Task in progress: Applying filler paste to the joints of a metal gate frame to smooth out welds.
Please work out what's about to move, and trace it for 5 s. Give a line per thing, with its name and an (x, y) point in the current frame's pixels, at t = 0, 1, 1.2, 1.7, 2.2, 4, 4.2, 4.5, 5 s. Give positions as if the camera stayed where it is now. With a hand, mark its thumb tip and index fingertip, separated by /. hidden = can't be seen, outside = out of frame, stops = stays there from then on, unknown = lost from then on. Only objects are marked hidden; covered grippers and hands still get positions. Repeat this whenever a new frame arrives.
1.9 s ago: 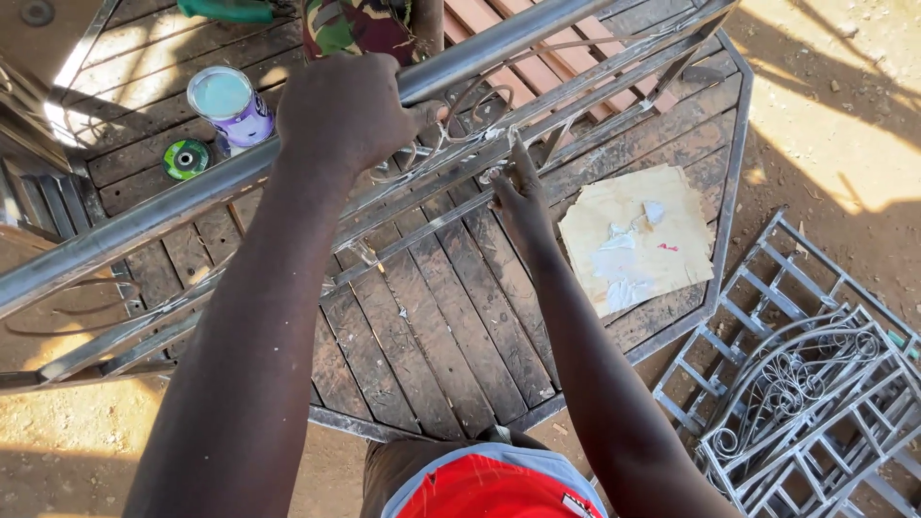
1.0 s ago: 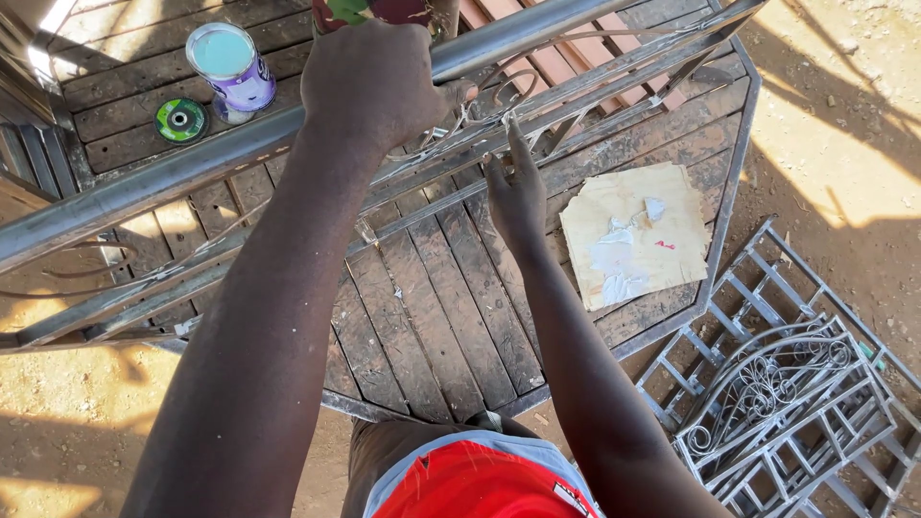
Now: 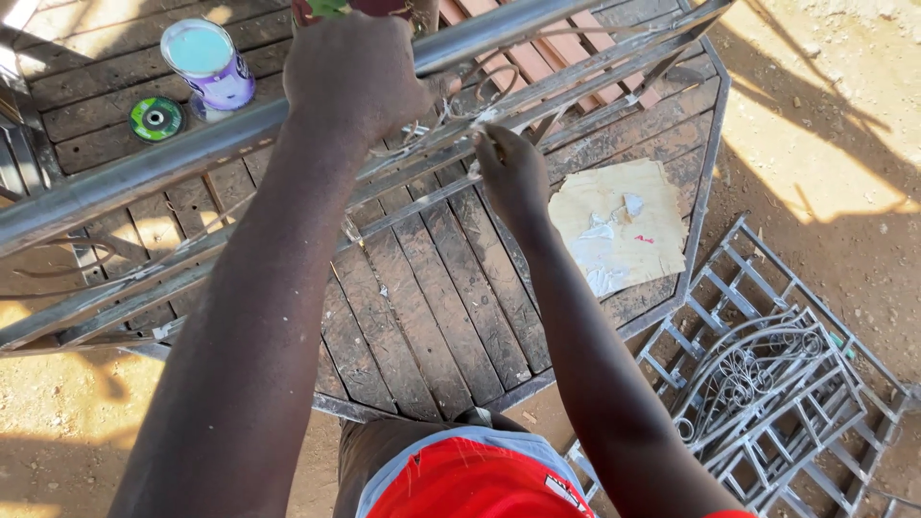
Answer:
metal gate frame with round top rail: (396, 150) (401, 153) (394, 152) (422, 130) (451, 137) hidden (423, 157) (423, 160) (403, 193)
left hand: (465, 85)/(396, 68) (465, 87)/(404, 66) (435, 88)/(403, 65) (468, 70)/(413, 50) (438, 80)/(397, 41) unknown
right hand: (483, 138)/(478, 129) (430, 198)/(429, 157) (414, 216)/(407, 176) (435, 335)/(430, 311) (571, 299)/(596, 273) (598, 322)/(585, 301) (583, 320)/(576, 293) (553, 321)/(562, 297) (477, 339)/(477, 319)

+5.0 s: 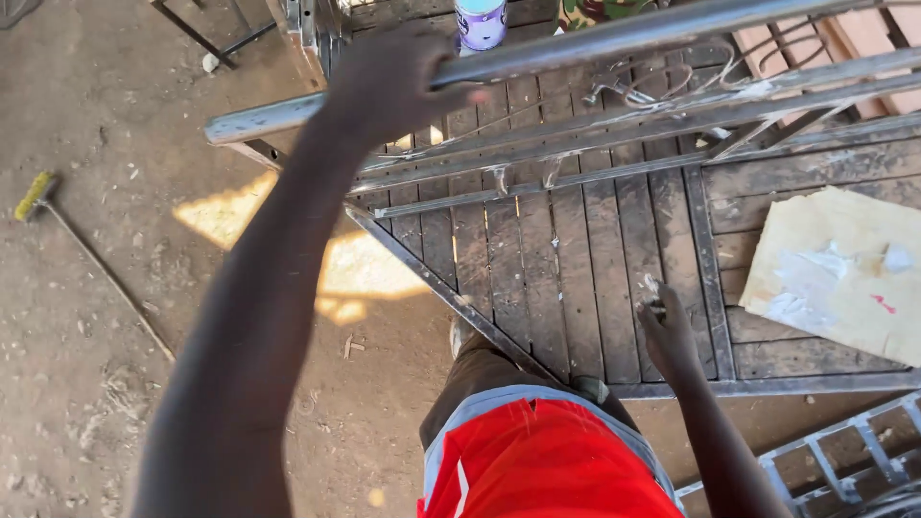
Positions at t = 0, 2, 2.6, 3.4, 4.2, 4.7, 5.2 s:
metal gate frame with round top rail: (662, 108) (445, 144) (447, 143) (447, 142) (542, 85) (430, 48) (408, 117)
left hand: (486, 95)/(444, 80) (404, 68)/(392, 74) (355, 118)/(340, 121) (425, 65)/(387, 83) (410, 74)/(413, 58) (387, 49)/(401, 38) (401, 84)/(436, 67)
right hand: (642, 306)/(645, 290) (251, 154)/(267, 107) (273, 151)/(275, 115) (224, 175)/(224, 133) (381, 202)/(378, 191) (403, 234)/(413, 222) (282, 277)/(314, 264)

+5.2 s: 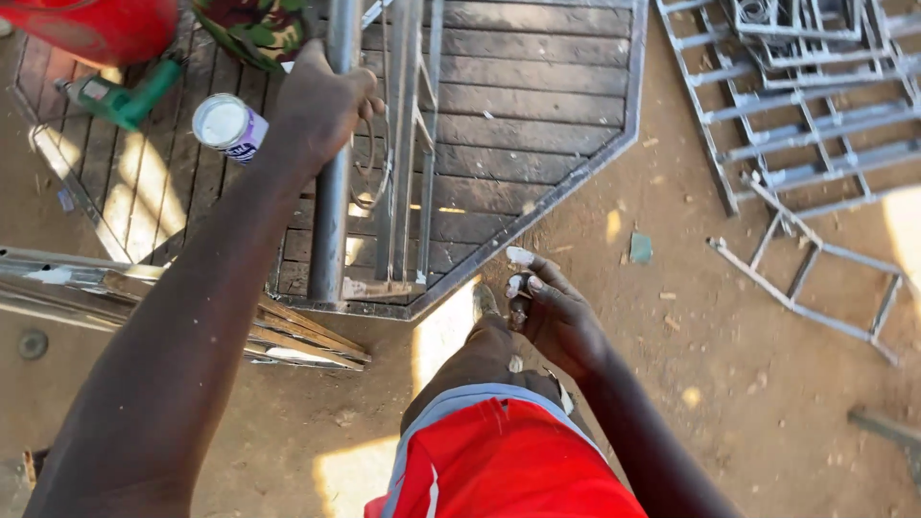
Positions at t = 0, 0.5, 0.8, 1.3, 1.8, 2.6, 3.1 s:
metal gate frame with round top rail: (396, 101) (395, 103) (381, 116) (383, 126) (377, 124) (377, 124) (366, 141)
left hand: (370, 79)/(355, 56) (350, 81)/(336, 55) (331, 85)/(331, 62) (332, 87)/(327, 65) (322, 85)/(315, 69) (318, 88)/(307, 61) (283, 96)/(281, 85)
right hand: (529, 285)/(515, 260) (432, 365)/(419, 310) (337, 358)/(342, 289) (286, 351)/(331, 284) (293, 361)/(284, 313) (250, 417)/(232, 328) (421, 342)/(438, 313)

